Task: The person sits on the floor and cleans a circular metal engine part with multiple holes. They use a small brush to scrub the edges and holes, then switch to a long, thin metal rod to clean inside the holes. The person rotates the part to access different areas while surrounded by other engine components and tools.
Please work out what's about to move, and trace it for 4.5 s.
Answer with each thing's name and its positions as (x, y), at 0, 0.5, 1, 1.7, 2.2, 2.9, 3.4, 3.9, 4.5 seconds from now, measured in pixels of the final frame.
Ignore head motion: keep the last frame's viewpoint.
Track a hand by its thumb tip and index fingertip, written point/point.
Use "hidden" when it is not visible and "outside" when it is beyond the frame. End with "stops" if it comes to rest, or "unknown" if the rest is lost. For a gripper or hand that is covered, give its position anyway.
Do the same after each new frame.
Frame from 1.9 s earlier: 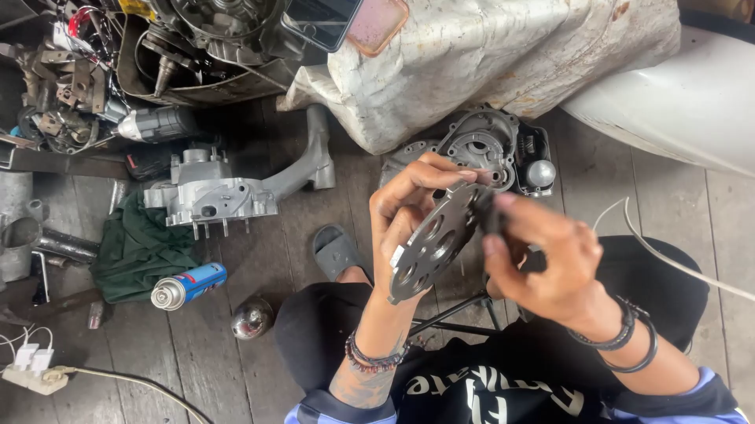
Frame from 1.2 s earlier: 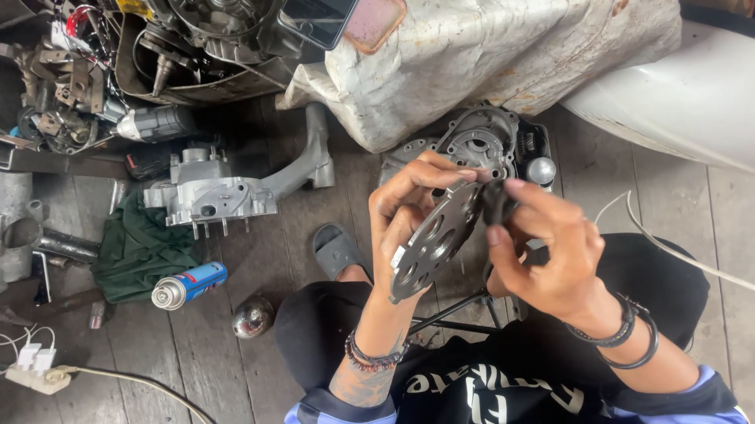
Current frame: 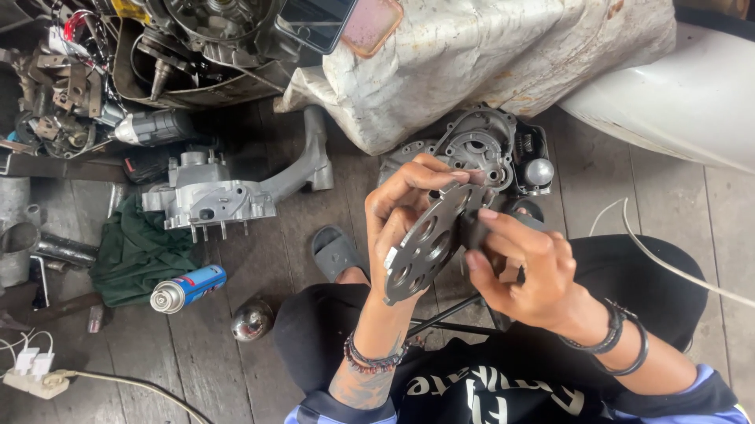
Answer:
round metal plate with holes: (432, 243) (428, 243) (433, 243) (433, 241) (430, 242) (431, 244) (437, 241) (453, 241) (450, 242)
long thin dark metal blade: (472, 232) (463, 239) (486, 211) (486, 213) (468, 235) (490, 212) (491, 202) (497, 204) (497, 205)
left hand: (425, 223)/(460, 191) (418, 222)/(452, 187) (425, 227)/(457, 190) (425, 228)/(460, 188) (424, 225)/(456, 189) (426, 226)/(461, 192) (430, 227)/(465, 186) (455, 221)/(491, 182) (453, 219)/(485, 190)
right hand: (470, 251)/(485, 219) (464, 253)/(477, 219) (491, 225)/(502, 186) (486, 225)/(498, 185) (471, 250)/(481, 215) (492, 224)/(508, 183) (497, 215)/(508, 182) (503, 220)/(516, 188) (500, 216)/(512, 182)

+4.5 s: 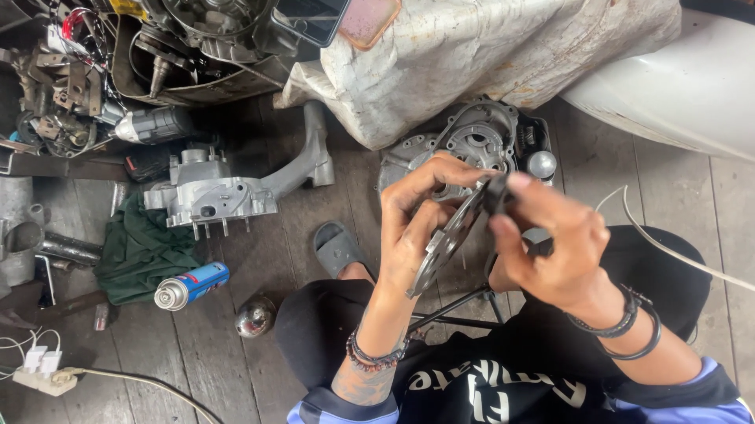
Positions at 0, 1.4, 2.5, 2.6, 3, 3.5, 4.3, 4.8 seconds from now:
long thin dark metal blade: (497, 199) (496, 197) (492, 196) (475, 217) (469, 224) (495, 195) (491, 199) (472, 224)
right hand: (500, 210)/(512, 176) (504, 210)/(527, 187) (497, 213)/(521, 187) (480, 237)/(499, 213) (478, 239)/(488, 215) (499, 211)/(525, 185) (497, 215)/(521, 196) (479, 239)/(491, 216)

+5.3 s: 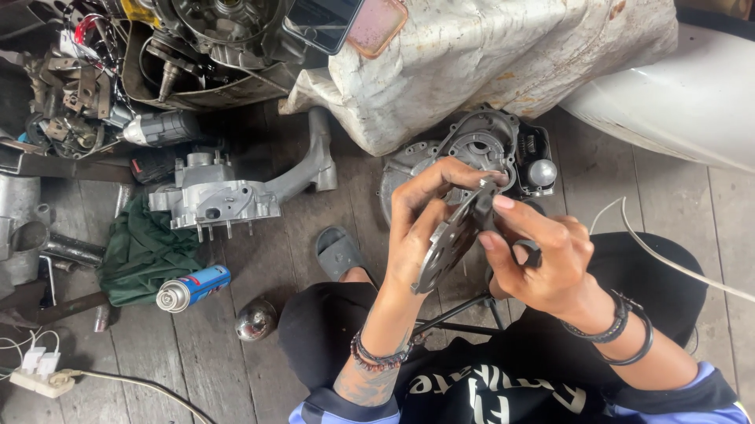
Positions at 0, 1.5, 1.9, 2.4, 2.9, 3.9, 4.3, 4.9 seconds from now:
round metal plate with holes: (452, 237) (447, 233) (450, 233) (452, 235) (460, 235) (475, 236) (470, 233) (466, 233)
long thin dark metal blade: (485, 214) (474, 220) (459, 236) (448, 251) (477, 232) (504, 224) (488, 230) (474, 246)
left hand: (453, 204)/(493, 186) (448, 198)/(482, 186) (452, 198)/(484, 183) (454, 197)/(491, 186) (456, 207)/(492, 179) (463, 205)/(500, 191) (471, 197)/(504, 178) (472, 187)/(499, 176)
right hand: (488, 235)/(513, 207) (479, 239)/(500, 215) (478, 250)/(471, 227) (468, 258)/(464, 248) (485, 249)/(497, 222) (497, 246)/(536, 221) (476, 247)/(505, 213) (477, 247)/(505, 211)

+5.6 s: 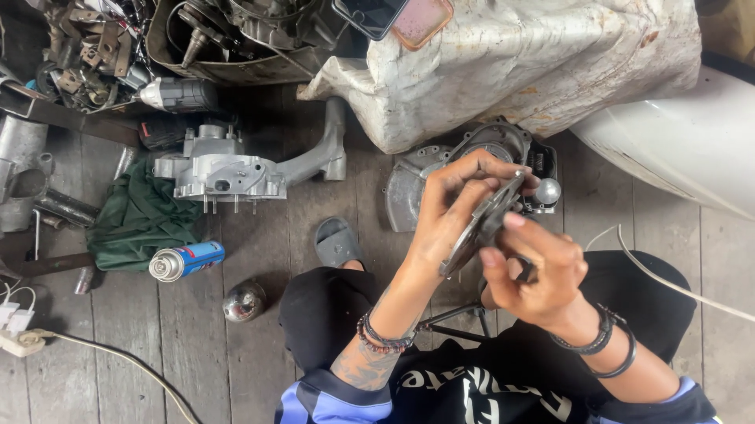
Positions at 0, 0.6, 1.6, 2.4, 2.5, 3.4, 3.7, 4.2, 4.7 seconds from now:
round metal plate with holes: (483, 224) (470, 211) (456, 203) (442, 204) (441, 202) (452, 215) (453, 223) (476, 261) (486, 273)
long thin dark metal blade: (492, 231) (464, 257) (456, 258) (450, 254) (445, 255) (487, 229) (485, 228) (558, 238) (693, 284)
left hand: (496, 175)/(528, 174) (472, 160)/(503, 149) (453, 157)/(476, 139) (448, 163)/(455, 146) (441, 160)/(451, 145) (429, 182)/(468, 158) (437, 187)/(469, 171) (477, 212)/(491, 206) (511, 243)/(518, 241)
right hand: (478, 251)/(503, 217) (470, 269)/(479, 236) (462, 270)/(463, 235) (473, 268)/(463, 251) (471, 268)/(456, 249) (487, 232)/(494, 225) (485, 235)/(493, 225) (517, 269)/(519, 211) (517, 328)/(555, 270)

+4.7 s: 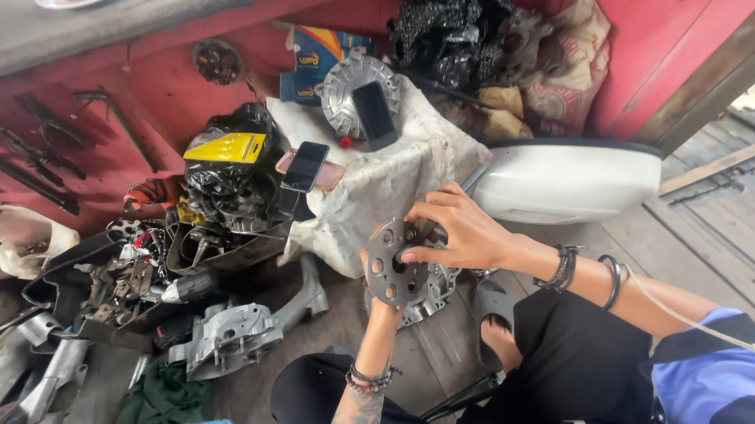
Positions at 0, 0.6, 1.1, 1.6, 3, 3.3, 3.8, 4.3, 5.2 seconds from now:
round metal plate with holes: (398, 261) (397, 270) (394, 275) (396, 279) (396, 276) (399, 279) (395, 277) (397, 282) (399, 284)
long thin dark metal blade: (452, 200) (438, 182) (443, 177) (439, 185) (437, 177) (444, 176) (441, 179) (446, 177) (447, 178)
left hand: (397, 236)/(404, 237) (386, 233)/(416, 233) (386, 244)/(406, 242) (384, 262)/(406, 246) (384, 259)/(405, 245) (389, 261)/(409, 248) (385, 259)/(406, 249) (387, 263)/(407, 251) (390, 264)/(412, 257)
right hand: (403, 259)/(408, 228) (413, 258)/(411, 220) (415, 252)/(419, 211) (408, 267)/(415, 228) (408, 258)/(417, 220) stops

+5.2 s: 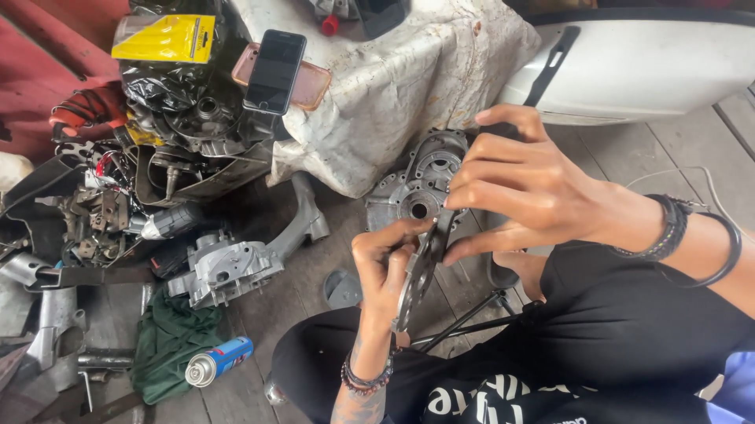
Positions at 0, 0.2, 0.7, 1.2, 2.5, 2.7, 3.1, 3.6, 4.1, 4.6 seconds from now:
long thin dark metal blade: (507, 130) (498, 130) (501, 132) (522, 116) (511, 132) (525, 114) (521, 126) (523, 118) (515, 137) (525, 111)
right hand: (439, 260)/(456, 204) (435, 250)/(449, 198) (434, 249)/(450, 201) (442, 244)/(457, 189) (439, 261)/(453, 209) (446, 247)/(462, 192) (442, 260)/(458, 205) (443, 246)/(461, 193) (439, 266)/(461, 214) (442, 245)/(460, 188)

